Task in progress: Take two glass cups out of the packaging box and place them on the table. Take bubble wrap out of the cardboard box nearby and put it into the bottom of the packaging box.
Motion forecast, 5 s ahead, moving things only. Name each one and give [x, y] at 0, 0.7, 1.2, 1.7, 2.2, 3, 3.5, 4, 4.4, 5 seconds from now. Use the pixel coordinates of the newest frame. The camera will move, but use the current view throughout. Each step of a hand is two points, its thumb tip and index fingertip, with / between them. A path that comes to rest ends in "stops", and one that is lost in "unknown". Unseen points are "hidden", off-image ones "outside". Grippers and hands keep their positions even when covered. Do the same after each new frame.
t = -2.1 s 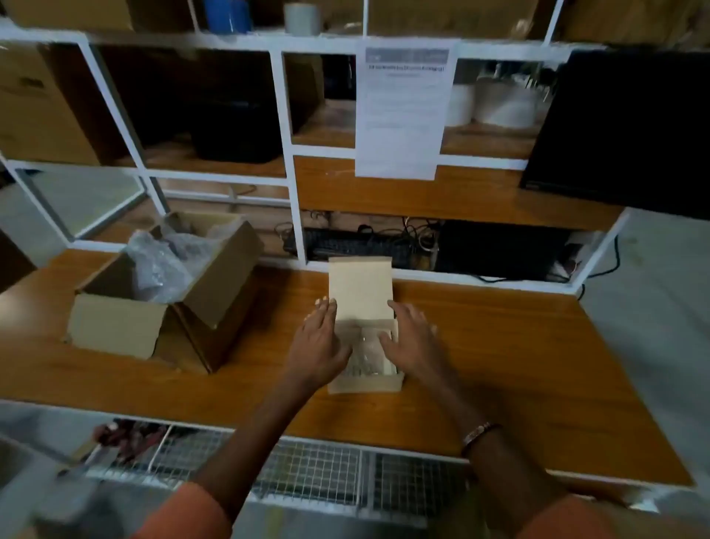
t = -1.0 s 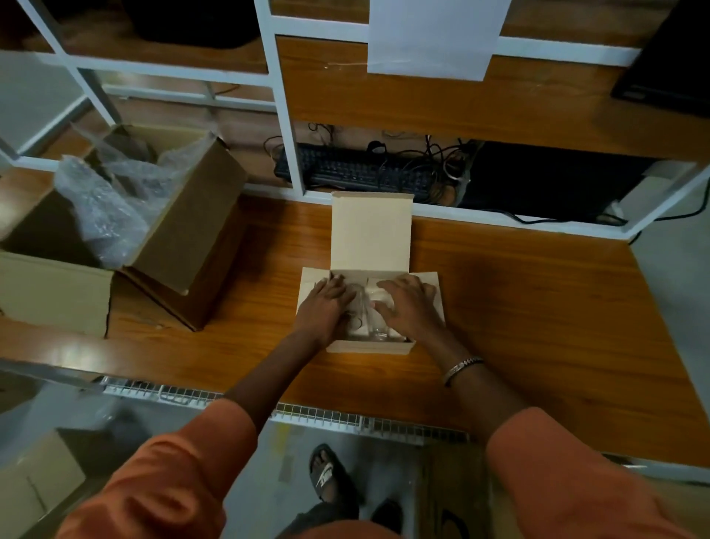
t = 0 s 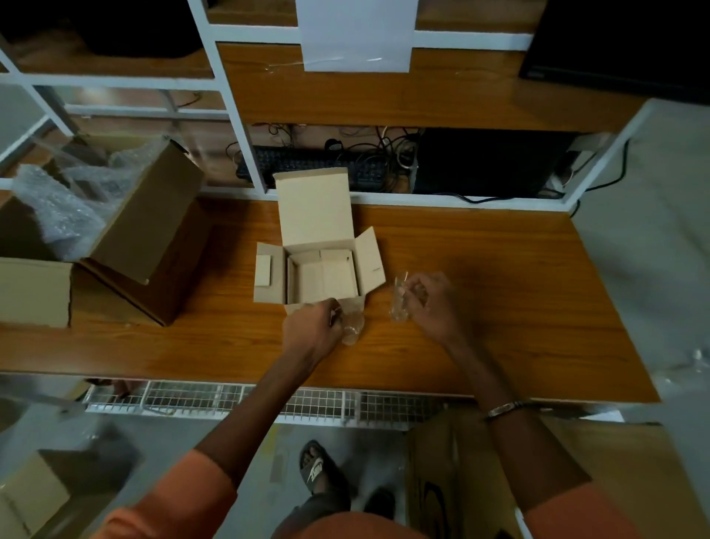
clear glass cup: [351, 327] [365, 346] stops
clear glass cup: [402, 298] [417, 336] hidden hidden hidden [419, 340] stops
bubble wrap sheet: hidden hidden hidden [74, 170] [31, 68] [318, 240] [346, 228] [331, 246] [320, 266] [323, 272]
left hand: [341, 312]/[336, 307] [358, 329]/[348, 334] [228, 250]/[222, 245] [83, 206]/[48, 180] [44, 135]/[46, 137] [269, 240]/[266, 232] [327, 238]/[295, 226] [288, 228]/[280, 233] [287, 241]/[268, 221] [321, 289]/[315, 261]
right hand: [404, 295]/[403, 287] [414, 347]/[415, 344] [260, 269]/[261, 270] [90, 179]/[74, 122] [61, 44]/[58, 49] [314, 218]/[320, 216] [345, 211]/[334, 206] [352, 227]/[347, 217] [325, 255]/[316, 236] [339, 265]/[324, 259]

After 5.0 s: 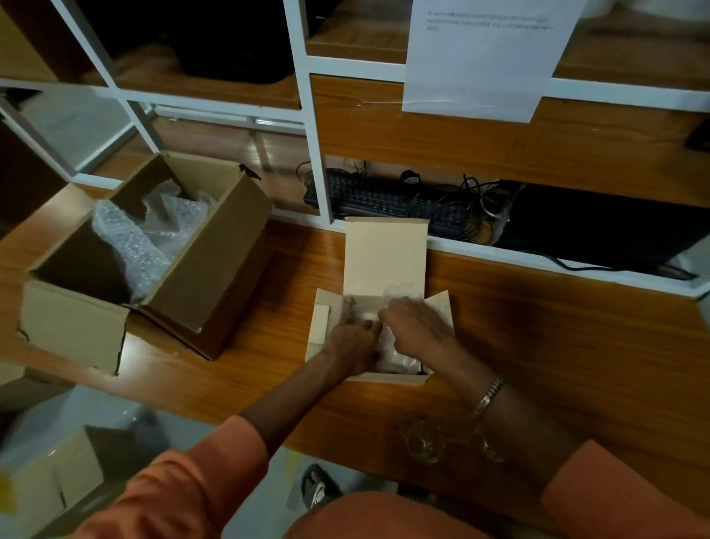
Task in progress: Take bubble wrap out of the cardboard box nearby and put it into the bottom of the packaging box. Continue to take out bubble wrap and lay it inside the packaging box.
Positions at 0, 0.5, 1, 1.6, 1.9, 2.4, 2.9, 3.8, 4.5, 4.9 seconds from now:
bubble wrap sheet: [139, 244] [139, 244] [139, 244] [139, 244] [139, 244] [139, 244] [139, 244] [147, 234] [168, 209] [233, 137]
left hand: [379, 353]/[375, 317] [352, 351]/[352, 326] [360, 351]/[357, 324] [355, 359]/[350, 332] [361, 345]/[356, 326] [351, 351]/[353, 325] [363, 343]/[354, 335] [143, 250]/[111, 232] [150, 240]/[117, 225] [208, 159]/[115, 136]
right hand: [404, 332]/[388, 321] [408, 344]/[388, 332] [409, 362]/[393, 322] [374, 362]/[386, 327] [375, 362]/[384, 322] [373, 349]/[377, 326] [404, 339]/[392, 329] [156, 212]/[158, 210] [160, 173]/[154, 174] [251, 92]/[259, 89]

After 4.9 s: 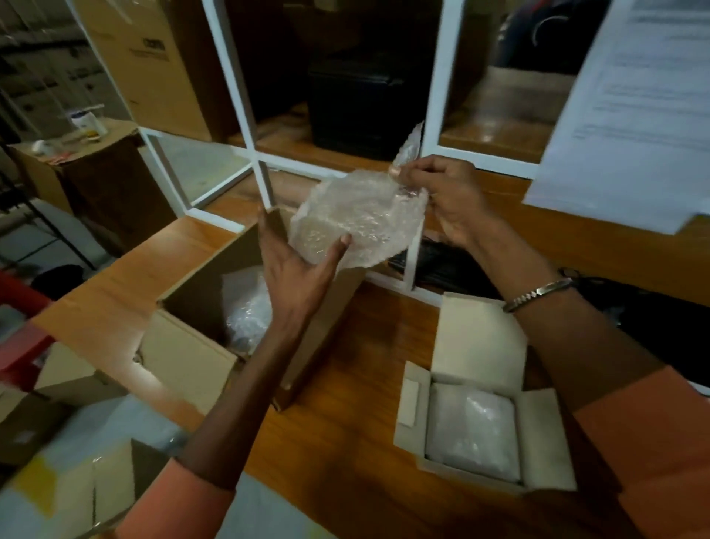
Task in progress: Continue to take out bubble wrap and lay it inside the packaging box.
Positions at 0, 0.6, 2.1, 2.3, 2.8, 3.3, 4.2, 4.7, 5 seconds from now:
bubble wrap sheet: [361, 213] [484, 373] [471, 430] [473, 426] [461, 426] [466, 430] stops
left hand: [344, 236]/[267, 205] [462, 348]/[451, 359] [488, 421]/[480, 424] [470, 444]/[468, 434] [447, 432]/[445, 415] [450, 423]/[455, 409] [258, 319]/[234, 288] [208, 307]/[186, 287] [215, 305]/[192, 285]
right hand: [393, 180]/[399, 178] [555, 349]/[562, 349] [510, 439]/[489, 402] [503, 416]/[498, 394] [501, 443]/[480, 417] [508, 433]/[492, 410] [308, 299]/[305, 296] [240, 287]/[236, 269] [246, 286]/[246, 285]

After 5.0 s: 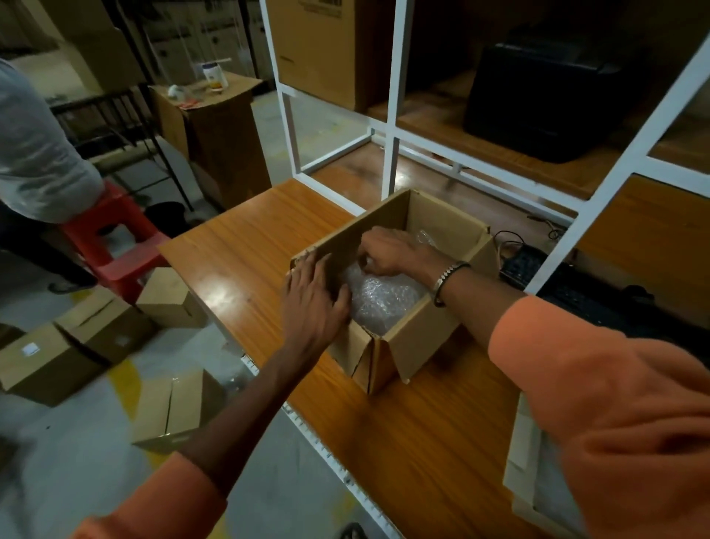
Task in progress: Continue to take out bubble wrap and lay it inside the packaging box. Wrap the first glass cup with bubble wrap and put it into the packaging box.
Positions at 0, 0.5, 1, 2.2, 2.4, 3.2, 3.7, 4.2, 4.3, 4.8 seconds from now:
clear glass cup: outside outside outside outside outside outside [691, 456] [690, 482] [659, 473] [532, 380]
bubble wrap sheet: [383, 296] [381, 289] [464, 202] outside outside outside [674, 532] outside outside outside
left hand: [348, 282]/[325, 255] [350, 283]/[323, 252] [439, 201]/[425, 187] [488, 479]/[490, 478] [486, 484]/[492, 495] [626, 441]/[654, 461] [636, 434]/[672, 438] [647, 447]/[664, 436] [649, 448]/[668, 432] [553, 389]/[493, 348]
right hand: [366, 267]/[366, 265] [364, 247]/[364, 249] [535, 118]/[535, 118] outside outside outside [686, 424]/[679, 420] [677, 381]/[619, 383] [684, 399]/[583, 413] outside

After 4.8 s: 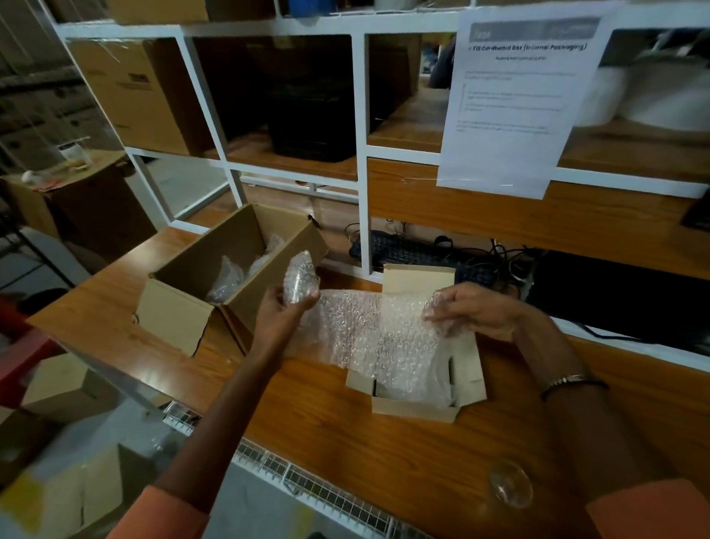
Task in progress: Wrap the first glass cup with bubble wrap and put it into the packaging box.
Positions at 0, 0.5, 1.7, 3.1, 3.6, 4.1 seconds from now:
clear glass cup: [300, 287] [361, 324] [396, 315] [387, 318] [403, 359] [394, 362]
bubble wrap sheet: [375, 333] [376, 297] [391, 325] [388, 327] [404, 366] [394, 367]
left hand: [318, 289]/[293, 283] [379, 359]/[376, 333] [376, 310]/[372, 290] [399, 328]/[375, 305] [395, 363]/[389, 341] [383, 371]/[386, 333]
right hand: [426, 318]/[430, 324] [399, 250]/[389, 240] [398, 315]/[410, 318] [385, 311]/[402, 303] [399, 344]/[414, 335] [397, 381]/[406, 340]

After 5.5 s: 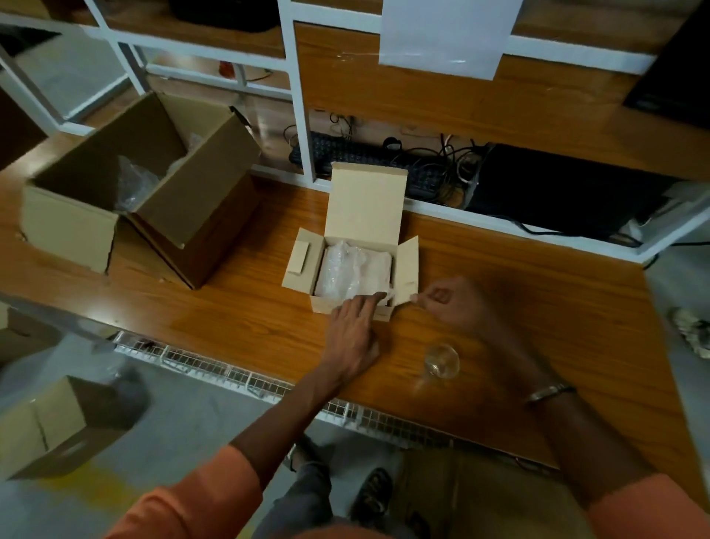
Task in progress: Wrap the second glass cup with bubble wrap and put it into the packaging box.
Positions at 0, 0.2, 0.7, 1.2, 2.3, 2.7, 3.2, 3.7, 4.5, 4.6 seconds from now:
clear glass cup: [440, 362] [442, 363] [355, 302] [151, 177] [92, 79] [226, 75] [294, 94] [366, 92] [424, 79] [431, 64]
bubble wrap sheet: [136, 183] [136, 183] [136, 183] [136, 183] [148, 106] [218, 98] [279, 91] [293, 93] [379, 113] [374, 111]
left hand: [376, 338]/[381, 294] [420, 383]/[402, 316] [360, 317]/[343, 281] [160, 180]/[134, 142] [93, 81]/[100, 70] [226, 82]/[230, 76] [287, 97]/[290, 92] [367, 100]/[358, 84] [354, 142]/[340, 107] [351, 135]/[350, 140]
right hand: [412, 299]/[415, 302] [433, 352]/[428, 336] [355, 287]/[352, 283] [168, 151]/[170, 158] [169, 41]/[180, 53] [303, 27]/[309, 41] [377, 50]/[372, 62] [396, 76]/[383, 81] [427, 65]/[410, 63] [438, 51]/[422, 50]

